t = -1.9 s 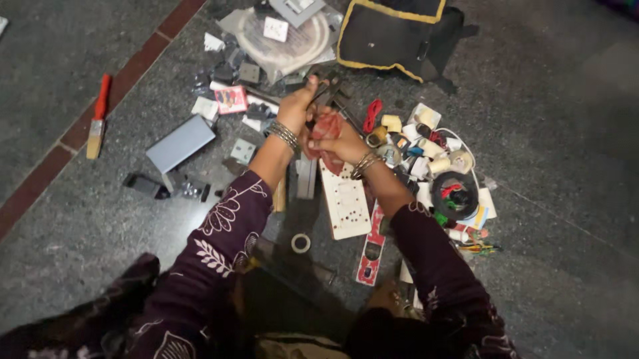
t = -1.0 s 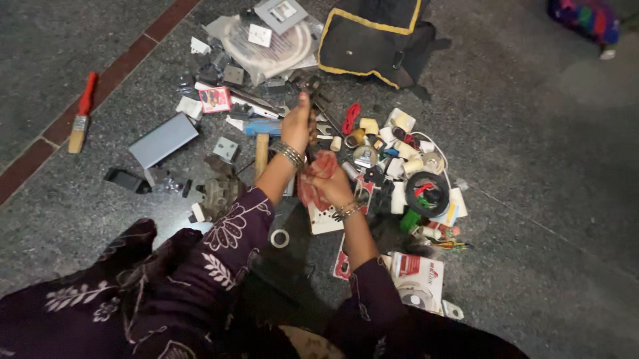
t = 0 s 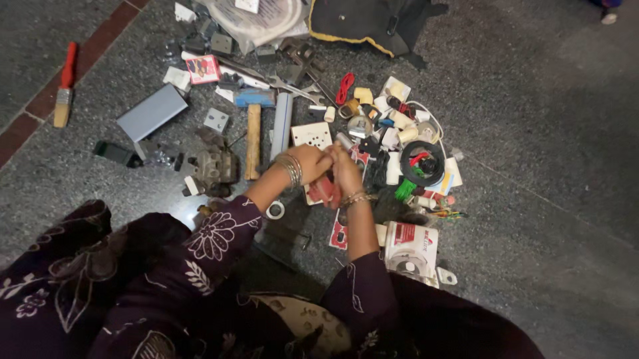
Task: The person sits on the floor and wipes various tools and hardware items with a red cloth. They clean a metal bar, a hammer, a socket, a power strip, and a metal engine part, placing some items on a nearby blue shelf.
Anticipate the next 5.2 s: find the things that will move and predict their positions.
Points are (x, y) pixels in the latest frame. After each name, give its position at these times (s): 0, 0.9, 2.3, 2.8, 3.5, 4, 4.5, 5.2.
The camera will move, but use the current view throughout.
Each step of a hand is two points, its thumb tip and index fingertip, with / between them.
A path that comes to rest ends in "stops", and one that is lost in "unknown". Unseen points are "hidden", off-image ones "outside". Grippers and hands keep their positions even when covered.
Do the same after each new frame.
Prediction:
red patterned cloth: (323, 189) (324, 191) (309, 198) (282, 201) (318, 207) (326, 206) (323, 191) (300, 172)
large black hex key: hidden hidden (301, 155) (276, 161) (264, 194) (257, 214) (261, 204) (261, 204)
left hand: (334, 156)/(324, 165) (324, 189)/(313, 186) (299, 154)/(300, 158) (273, 159)/(272, 170) (275, 185)/(270, 184) (281, 229)/(282, 223) (252, 154)/(243, 150) (237, 148)/(233, 144)
right hand: (339, 139)/(322, 147) (335, 174)/(328, 178) (308, 189)/(299, 190) (272, 219)/(287, 187) (312, 204)/(322, 192) (333, 200)/(337, 194) (329, 192)/(329, 187) (310, 178)/(308, 182)

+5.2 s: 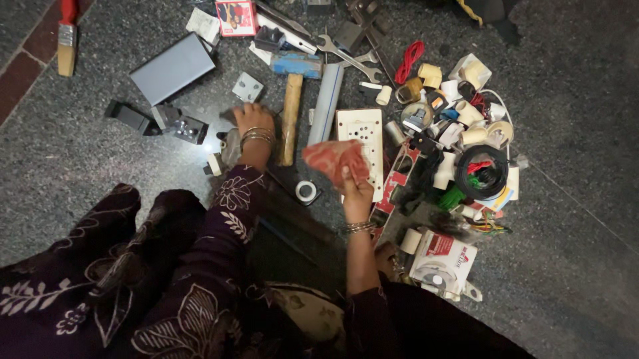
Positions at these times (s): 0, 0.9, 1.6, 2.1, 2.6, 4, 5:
red patterned cloth: (336, 161) (351, 173) (445, 200) (397, 180) (457, 209) (403, 205) (388, 206)
small thin metal tool: hidden (265, 95) (449, 273) (424, 255) (437, 247) (417, 205) (387, 191)
left hand: (266, 114)/(262, 107) (271, 102)/(269, 101) (436, 274)/(434, 261) (418, 243)/(407, 238) (419, 235)/(401, 239) (413, 197)/(419, 183) (391, 173)/(386, 172)
right hand: (347, 171)/(343, 172) (378, 173)/(375, 156) (473, 212)/(475, 204) (450, 228)/(442, 193) (476, 231)/(474, 224) (366, 209)/(416, 187) (393, 204)/(394, 191)

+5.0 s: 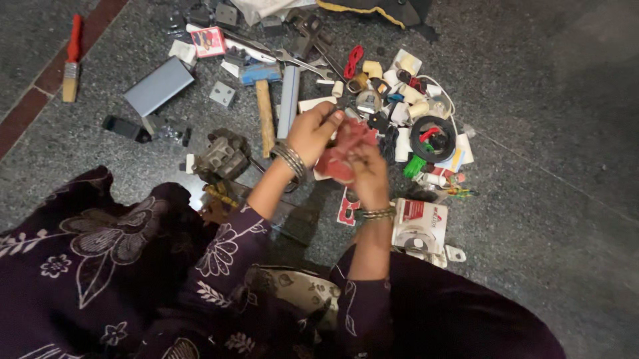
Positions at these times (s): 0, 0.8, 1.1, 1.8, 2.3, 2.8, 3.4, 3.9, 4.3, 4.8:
red patterned cloth: (344, 152) (364, 145) (373, 148) (367, 165) (380, 159) (328, 163) (320, 142) (344, 162) (356, 156) (323, 168)
small thin metal tool: (329, 115) (308, 112) (336, 147) (335, 148) hidden hidden hidden hidden hidden hidden
left hand: (335, 110)/(333, 116) (327, 119)/(308, 118) (345, 163)/(345, 136) (345, 172)/(347, 143) (336, 181)/(332, 171) (321, 138)/(326, 138) (309, 124)/(319, 119) (333, 157)/(331, 155) (319, 110)/(324, 121) (329, 124)/(336, 125)
right hand: (352, 156)/(350, 145) (430, 161)/(393, 132) (385, 147)/(386, 129) (378, 160)/(379, 147) (409, 166)/(414, 142) (329, 204)/(322, 189) (363, 164)/(370, 140) (366, 148)/(385, 130) (353, 154)/(355, 142) (334, 144)/(314, 150)

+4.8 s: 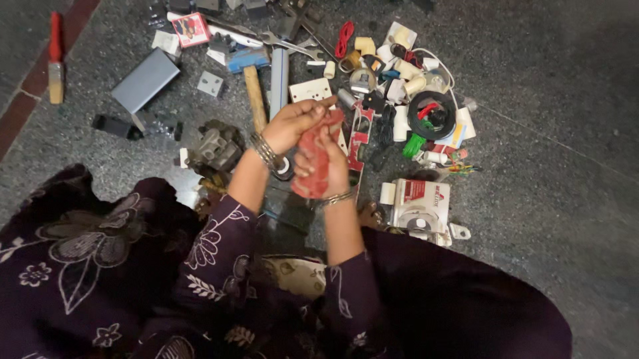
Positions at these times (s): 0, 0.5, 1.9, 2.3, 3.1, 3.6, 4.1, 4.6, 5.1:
red patterned cloth: (316, 155) (319, 153) (296, 200) (300, 171) (320, 163) (306, 170) (308, 147) (346, 151) (363, 165)
long flat rusty metal bar: (290, 202) (280, 112) (264, 159) (271, 117) (296, 142) (279, 147) (288, 95) (345, 118) (350, 160)
left hand: (319, 108)/(327, 109) (259, 76)/(269, 79) (236, 113)/(237, 116) (218, 75)/(234, 81) (281, 91)/(294, 107) (270, 93)/(285, 127) (267, 70)/(271, 65) (310, 126)/(309, 143) (329, 159)/(320, 157)
right hand: (325, 129)/(305, 137) (313, 149)/(324, 136) (296, 211)/(302, 207) (296, 184)/(295, 156) (313, 163)/(326, 145) (304, 156)/(295, 159) (284, 156)/(286, 146) (329, 145)/(322, 144) (353, 155)/(342, 148)

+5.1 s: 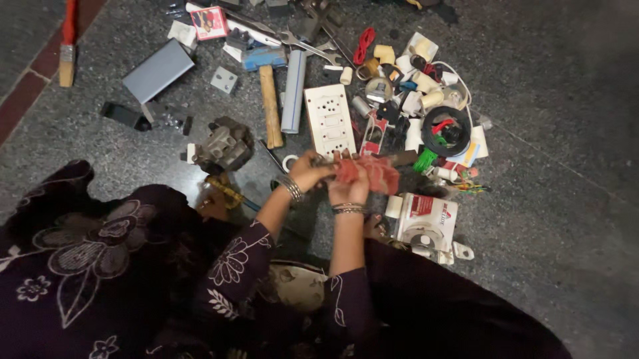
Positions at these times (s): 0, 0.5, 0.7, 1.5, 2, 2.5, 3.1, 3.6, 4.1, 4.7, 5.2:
red patterned cloth: (367, 174) (344, 175) (390, 185) (371, 174) (367, 189) (368, 157) (354, 166) (344, 156) (351, 168) (369, 171) (337, 156)
long flat rusty metal bar: (354, 168) (324, 165) (330, 163) (334, 167) (352, 175) (349, 180) (324, 157) (336, 159) (338, 170) (339, 164) (329, 159)
left hand: (334, 166)/(325, 162) (318, 161)/(306, 152) (312, 156)/(298, 148) (318, 156)/(305, 149) (349, 187)/(333, 172) (352, 195)/(357, 169) (313, 156)/(301, 144) (327, 162)/(336, 159) (348, 155)/(333, 150) (330, 164)/(321, 150) (325, 162)/(314, 144)
right hand: (358, 163)/(348, 154) (340, 171)/(328, 167) (376, 174)/(386, 168) (364, 182)/(378, 171) (357, 176)/(364, 168) (369, 167)/(374, 159) (347, 173)/(352, 161) (331, 168)/(344, 146) (349, 164)/(354, 159) (357, 197)/(375, 170) (338, 171)/(341, 150)

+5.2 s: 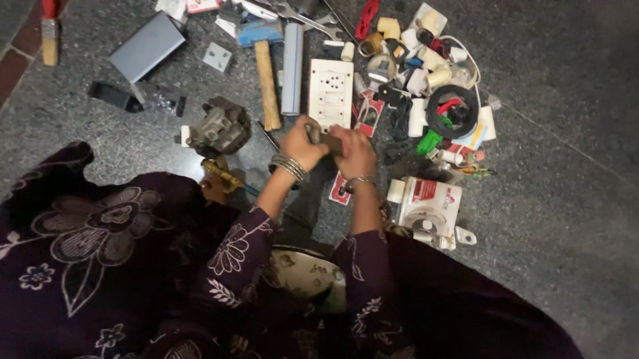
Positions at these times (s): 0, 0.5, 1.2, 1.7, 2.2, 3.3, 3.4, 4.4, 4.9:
red patterned cloth: (339, 140) (341, 166) (287, 178) (283, 198) (295, 180) (315, 75) (314, 66) hidden hidden
long flat rusty metal bar: (330, 143) (330, 146) (228, 106) (249, 104) (238, 102) (273, 55) (279, 52) hidden hidden
blue saw blade with yellow handle: (248, 188) (248, 188) (248, 188) (260, 180) (273, 171) (290, 7) outside hidden hidden
left hand: (326, 146)/(315, 127) (332, 137)/(324, 117) (247, 104)/(249, 115) (264, 110)/(262, 120) (257, 109)/(255, 112) (271, 16)/(279, 24) (270, 11)/(280, 19) unknown
right hand: (340, 155)/(344, 133) (332, 167)/(343, 151) (285, 168)/(286, 161) (278, 206)/(284, 193) (296, 184)/(295, 178) (307, 69)/(305, 44) (309, 72)/(310, 45) unknown

